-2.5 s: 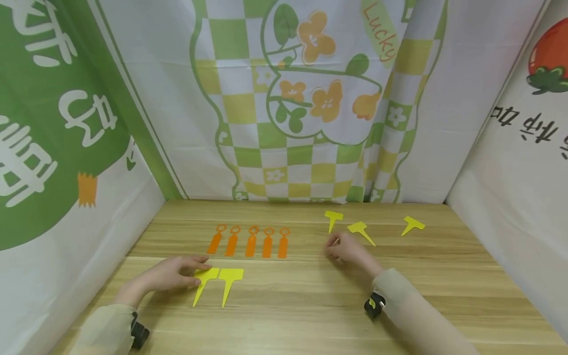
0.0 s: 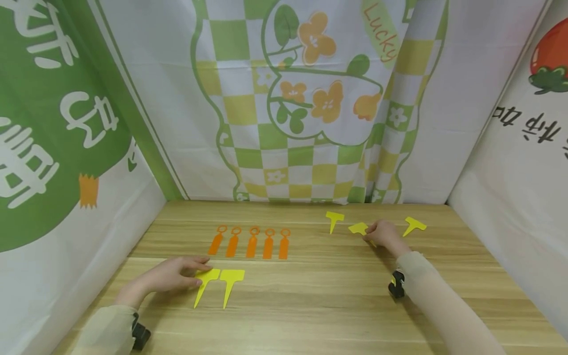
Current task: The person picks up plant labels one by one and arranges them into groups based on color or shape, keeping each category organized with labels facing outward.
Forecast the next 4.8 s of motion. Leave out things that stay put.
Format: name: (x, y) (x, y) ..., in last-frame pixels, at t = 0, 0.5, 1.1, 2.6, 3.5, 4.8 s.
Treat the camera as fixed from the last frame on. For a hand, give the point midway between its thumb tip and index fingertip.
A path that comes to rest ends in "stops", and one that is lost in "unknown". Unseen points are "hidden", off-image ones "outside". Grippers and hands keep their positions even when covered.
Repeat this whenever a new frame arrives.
yellow T-shaped plant label: (360, 231) (361, 230) (361, 229) (364, 229) (355, 232) (330, 247)
right hand: (356, 235) (356, 234) (356, 234) (356, 234) (348, 238) (325, 254)

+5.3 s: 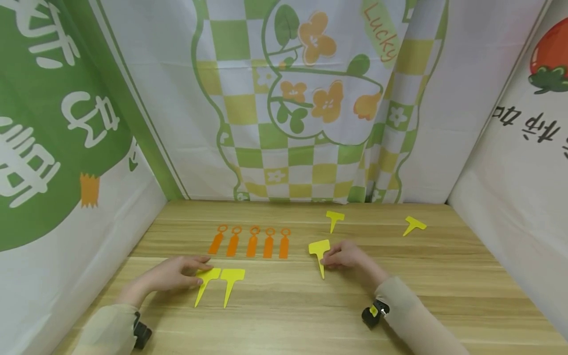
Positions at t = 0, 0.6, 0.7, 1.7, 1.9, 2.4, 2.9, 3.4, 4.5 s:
yellow T-shaped plant label: (319, 252) (305, 260) (302, 261) (277, 270) (272, 273) (263, 277) (258, 279) stops
right hand: (314, 260) (301, 267) (298, 268) (273, 279) (269, 281) (258, 285) (253, 287) (252, 288) (255, 284)

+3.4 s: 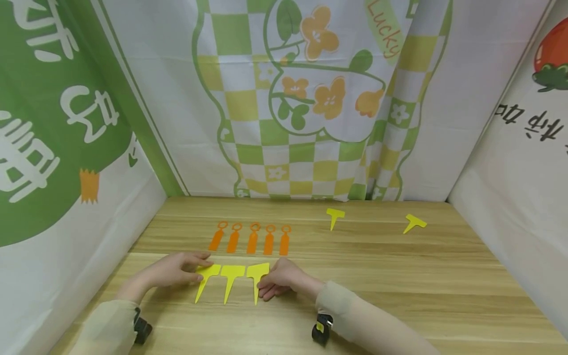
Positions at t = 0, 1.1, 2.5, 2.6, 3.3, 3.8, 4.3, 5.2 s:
right hand: (252, 285) (255, 281) (305, 245) (310, 243) (330, 233) (332, 230) (328, 225) (329, 224)

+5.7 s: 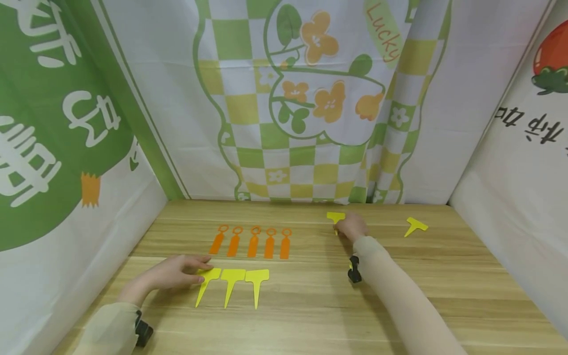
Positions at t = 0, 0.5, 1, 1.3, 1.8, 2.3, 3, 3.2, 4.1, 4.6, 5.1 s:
yellow T-shaped plant label: (335, 219) (336, 217) (337, 217) (338, 218) (337, 219) (333, 223) (327, 237) (325, 243) (310, 262) (300, 268) (291, 275)
right hand: (329, 228) (328, 228) (328, 229) (328, 230) (328, 230) (324, 232) (319, 248) (317, 254) (302, 273) (294, 280) (285, 285)

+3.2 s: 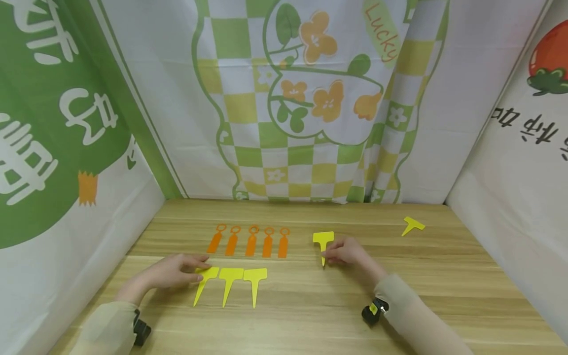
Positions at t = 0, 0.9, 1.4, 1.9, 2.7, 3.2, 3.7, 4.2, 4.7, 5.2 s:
yellow T-shaped plant label: (323, 243) (308, 261) (298, 267) (289, 273) (282, 277) (282, 277) (280, 279) stops
right hand: (315, 253) (301, 272) (292, 279) (283, 284) (276, 284) (275, 284) (279, 277) (278, 279) (287, 278) (310, 264)

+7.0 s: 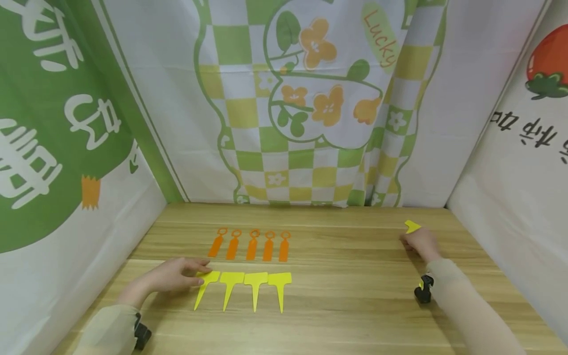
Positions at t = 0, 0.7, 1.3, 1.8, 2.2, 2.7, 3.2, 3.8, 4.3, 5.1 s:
yellow T-shaped plant label: (412, 228) (411, 227) (409, 226) (410, 227) (410, 228) (406, 228) (398, 230) (386, 235) (375, 242) (358, 254)
right hand: (393, 239) (395, 238) (399, 239) (398, 239) (398, 239) (393, 236) (386, 237) (374, 246) (365, 253) (349, 266)

